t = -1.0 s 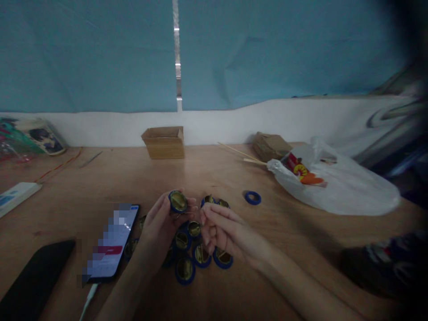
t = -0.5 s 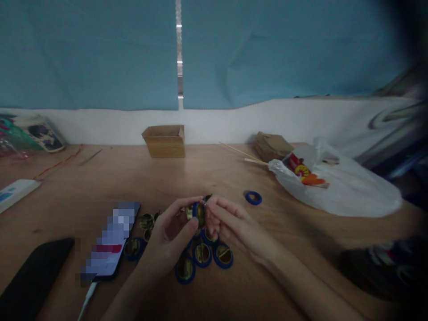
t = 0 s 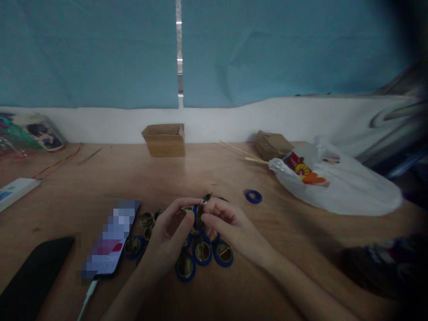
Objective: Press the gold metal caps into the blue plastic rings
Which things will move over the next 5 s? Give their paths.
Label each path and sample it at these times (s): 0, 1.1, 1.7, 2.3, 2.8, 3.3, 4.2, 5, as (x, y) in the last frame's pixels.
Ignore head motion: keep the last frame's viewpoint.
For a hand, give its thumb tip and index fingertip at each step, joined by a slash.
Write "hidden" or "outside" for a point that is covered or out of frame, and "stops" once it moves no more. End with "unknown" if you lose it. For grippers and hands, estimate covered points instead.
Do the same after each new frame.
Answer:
gold cap with blue rim: (199, 216) (194, 220) (194, 226) (192, 223) (199, 223) (202, 219) (258, 258) (258, 258)
left hand: (195, 213)/(202, 205) (185, 203)/(197, 207) (193, 206)/(198, 221) (191, 202)/(199, 213) (199, 208)/(207, 212) (208, 229)/(202, 200) (212, 233)/(217, 232) (164, 218)/(161, 217)
right hand: (200, 216)/(209, 224) (198, 213)/(203, 225) (194, 215)/(205, 227) (197, 213)/(202, 224) (201, 219)/(204, 213) (208, 220)/(210, 209) (274, 215)/(274, 214) (249, 198)/(248, 188)

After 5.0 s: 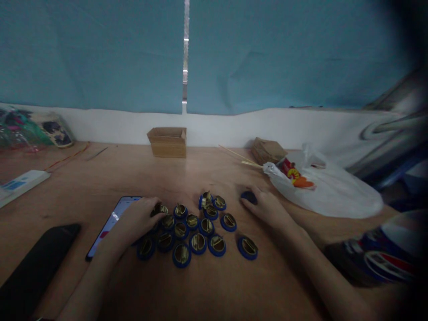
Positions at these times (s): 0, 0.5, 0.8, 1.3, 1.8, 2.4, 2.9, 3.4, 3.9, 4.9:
gold metal cap: (162, 210) (177, 194) (210, 204) (213, 214) (213, 213) (212, 213) (213, 215) (215, 216) (215, 214) (216, 220)
blue plastic ring: (248, 197) (252, 187) (231, 200) (215, 214) (214, 213) (212, 213) (213, 215) (215, 215) (215, 214) (216, 218)
left hand: (165, 210)/(162, 210) (180, 192)/(180, 191) (217, 205)/(208, 200) (215, 215)/(220, 205) (209, 211)/(215, 198) (209, 215)/(214, 198) (209, 218)/(214, 197) (212, 218)/(212, 195) (210, 217)/(211, 194) (212, 222)/(214, 198)
right hand: (243, 197)/(244, 188) (248, 186)/(250, 179) (227, 207)/(227, 190) (216, 227)/(210, 203) (215, 226)/(209, 200) (216, 226)/(208, 203) (212, 230)/(209, 203) (219, 224)/(212, 197) (220, 225)/(209, 201) (221, 228)/(211, 201)

